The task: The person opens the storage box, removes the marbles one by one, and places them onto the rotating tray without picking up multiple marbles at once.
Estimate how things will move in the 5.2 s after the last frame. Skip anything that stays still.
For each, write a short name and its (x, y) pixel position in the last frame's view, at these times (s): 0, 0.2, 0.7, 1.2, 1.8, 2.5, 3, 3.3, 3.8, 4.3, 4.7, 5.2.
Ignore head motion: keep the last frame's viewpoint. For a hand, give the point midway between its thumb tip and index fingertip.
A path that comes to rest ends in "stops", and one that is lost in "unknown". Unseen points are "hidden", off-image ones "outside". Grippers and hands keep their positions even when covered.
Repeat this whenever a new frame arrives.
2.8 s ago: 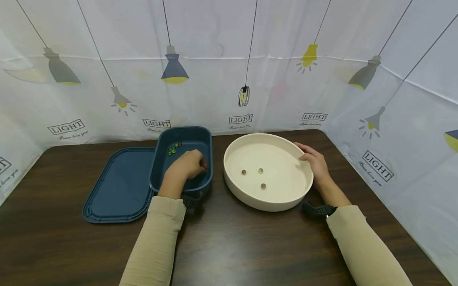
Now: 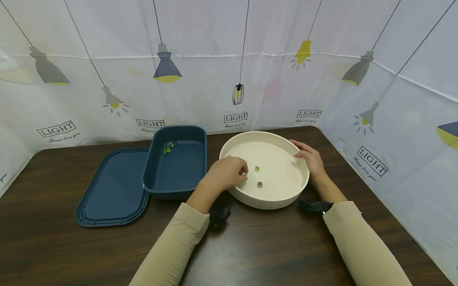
blue-green glass marble: (244, 174) (252, 185) (293, 171) stops
left hand: (252, 176) (254, 180) (253, 180) (246, 161) (210, 144) (181, 140) (181, 146) (181, 143) (184, 148) (188, 142) (200, 136) (236, 144)

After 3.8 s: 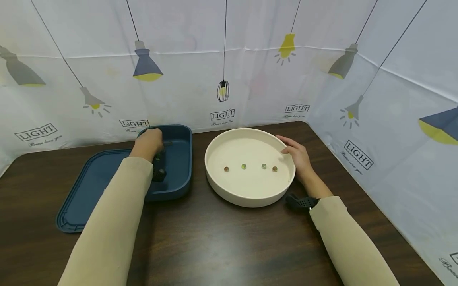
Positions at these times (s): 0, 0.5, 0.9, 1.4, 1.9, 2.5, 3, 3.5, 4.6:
yellow glass marble: hidden hidden hidden (202, 138) (215, 151) (229, 170) (228, 173) (265, 167) (265, 167)
left hand: (169, 147) (173, 141) (183, 135) (219, 142) (236, 159) (247, 176) (246, 177) (244, 173) (221, 163)

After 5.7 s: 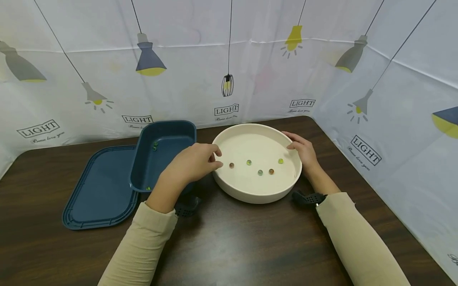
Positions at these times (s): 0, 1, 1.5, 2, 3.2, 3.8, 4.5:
left hand: (227, 161) (231, 161) (201, 142) (176, 138) (174, 144) (173, 154) (196, 168)

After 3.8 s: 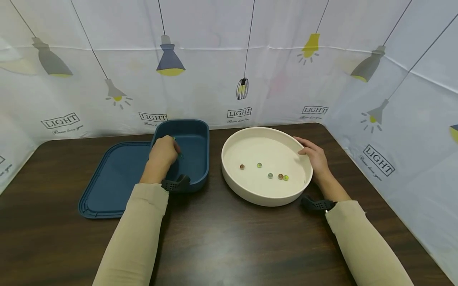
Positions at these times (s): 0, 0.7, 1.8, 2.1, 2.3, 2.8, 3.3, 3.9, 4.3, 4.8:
green glass marble: hidden hidden hidden hidden hidden hidden (214, 156) (238, 168) (242, 173) (246, 175)
left hand: (186, 152) (208, 167) (200, 182) (203, 181) (203, 180) (203, 170) (216, 157) (238, 168) (243, 172) (247, 173)

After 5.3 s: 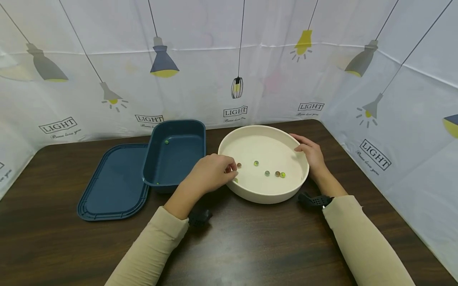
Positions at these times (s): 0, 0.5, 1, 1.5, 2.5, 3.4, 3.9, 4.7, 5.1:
green glass marble: (235, 170) (274, 179) stops
left hand: (240, 172) (239, 169) (223, 157) (183, 170) (186, 182) (187, 169) (196, 156) (217, 160) (220, 162)

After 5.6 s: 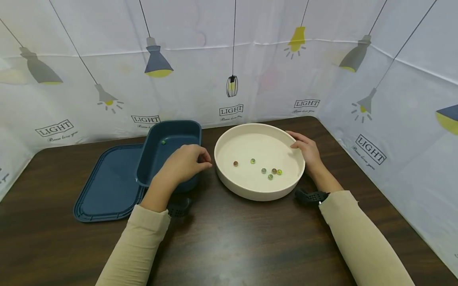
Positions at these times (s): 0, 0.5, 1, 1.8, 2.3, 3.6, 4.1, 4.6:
clear glass marble: (210, 163) (209, 165) (210, 166) (215, 184) (215, 184) (232, 167) (237, 167) hidden
left hand: (218, 165) (218, 167) (219, 168) (219, 168) (218, 174) (239, 169) (246, 167) (247, 168)

